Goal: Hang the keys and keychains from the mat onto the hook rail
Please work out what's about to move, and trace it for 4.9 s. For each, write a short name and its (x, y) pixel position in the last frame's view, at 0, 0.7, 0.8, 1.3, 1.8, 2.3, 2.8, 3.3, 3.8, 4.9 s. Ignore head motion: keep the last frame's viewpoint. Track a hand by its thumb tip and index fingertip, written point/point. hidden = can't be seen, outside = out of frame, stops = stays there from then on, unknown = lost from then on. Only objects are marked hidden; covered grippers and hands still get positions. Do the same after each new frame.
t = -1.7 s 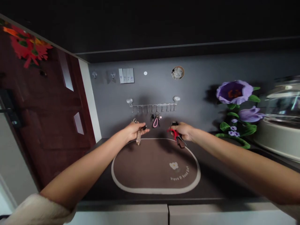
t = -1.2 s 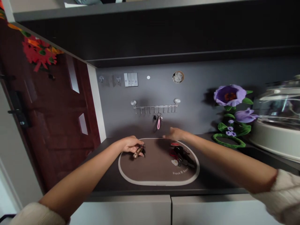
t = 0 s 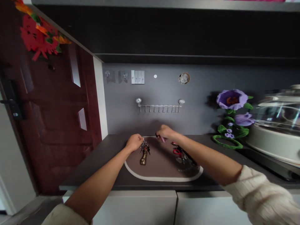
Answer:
small silver key bunch with tag: (142, 146) (142, 146) (142, 146) (142, 146) (142, 146) (142, 146) (140, 142) (143, 140) (144, 136) (142, 117)
black-headed keys on a ring: (157, 135) (155, 144) stops
pink loop keychain: (163, 139) (160, 152) stops
left hand: (144, 139)/(143, 141) (137, 119)/(137, 133) (137, 123)/(136, 136) (143, 122)/(142, 127) (141, 134)/(141, 134) (140, 138)/(141, 137) (141, 136)/(143, 135) (144, 134)/(144, 135) (144, 131)/(144, 132) (138, 128)/(139, 129)
right hand: (156, 134)/(160, 138) (172, 118)/(173, 131) (173, 122)/(173, 135) (158, 121)/(157, 127) (146, 138)/(146, 139) (146, 141)/(144, 140) (145, 138)/(144, 138) (145, 133)/(144, 134) (145, 131)/(145, 132) (144, 111)/(144, 112)

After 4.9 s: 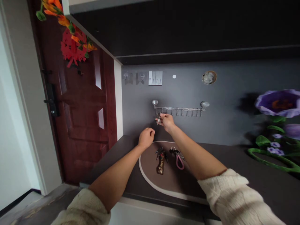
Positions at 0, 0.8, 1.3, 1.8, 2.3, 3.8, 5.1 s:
silver keys on a ring: hidden hidden hidden hidden (160, 151) (159, 140) (163, 120)
left hand: (154, 131)/(155, 133) (152, 130)/(153, 132) (153, 132)/(154, 134) (157, 143)/(158, 143) (157, 147)/(157, 146) (159, 136)/(158, 137) (159, 136)/(159, 137)
right hand: (161, 114)/(161, 115) (158, 116)/(157, 116) (159, 119)/(158, 119) (162, 139)/(162, 140) (162, 148)/(163, 150) (161, 137)/(161, 138) (165, 116)/(165, 116)

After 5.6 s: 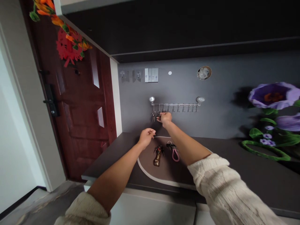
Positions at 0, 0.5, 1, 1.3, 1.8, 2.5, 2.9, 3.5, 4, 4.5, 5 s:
bronze-brown keychain with keys: (157, 157) (157, 157) (157, 157) (157, 157) (157, 157) (161, 149) (166, 139) (168, 139) (168, 138) (167, 139) (165, 134)
left hand: (156, 131)/(155, 133) (154, 130)/(155, 131) (158, 134)/(158, 134) (157, 138)/(157, 138) (158, 140)/(157, 139) (159, 135)/(159, 135) (162, 131)/(161, 130) (160, 128)/(162, 130) (162, 130)/(163, 132) (162, 130)/(164, 132) (161, 128)/(161, 130)
right hand: (161, 114)/(160, 114) (162, 118)/(161, 118) (161, 137)/(161, 137) (163, 146)/(162, 145) (162, 147)/(161, 147) (163, 137)/(164, 138) (164, 130)/(163, 132) (165, 128)/(163, 129) (164, 128)/(164, 129) (166, 127)/(165, 128) (165, 126)/(162, 126)

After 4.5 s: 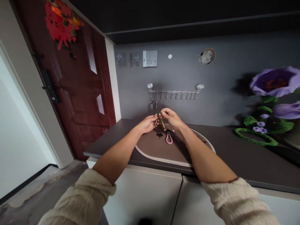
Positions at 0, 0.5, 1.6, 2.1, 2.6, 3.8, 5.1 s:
bronze-brown keychain with keys: (162, 123) (161, 119) (166, 109) (163, 108) stops
left hand: (159, 115)/(160, 117) (158, 114)/(158, 116) (154, 115)/(155, 116) (154, 115)/(154, 117) (153, 114)/(153, 116) (158, 123)/(157, 123) (160, 124)/(159, 126)
right hand: (162, 112)/(162, 113) (161, 112)/(159, 112) (165, 101)/(165, 102) (164, 98)/(163, 99) (163, 100)/(162, 101) (164, 118)/(163, 118) (161, 130)/(161, 130)

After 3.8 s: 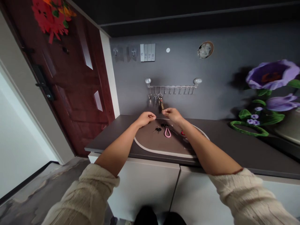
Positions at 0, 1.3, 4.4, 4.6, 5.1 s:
small black-headed keys: (158, 130) (157, 124) hidden (165, 98) (165, 98)
right hand: (163, 113)/(162, 113) (160, 125)/(160, 125) unknown

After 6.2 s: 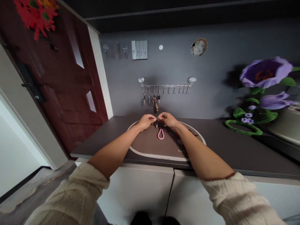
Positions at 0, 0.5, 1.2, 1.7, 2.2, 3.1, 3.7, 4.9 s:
black-headed keys on a ring: (157, 123) (158, 119) (165, 103) (166, 96) (165, 98) stops
right hand: (158, 117)/(159, 119) (158, 115)/(159, 117) (167, 101)/(167, 102) (168, 93)/(167, 93) (166, 95)/(165, 97) (163, 117)/(162, 118) (162, 127)/(163, 127) (162, 121)/(163, 120)

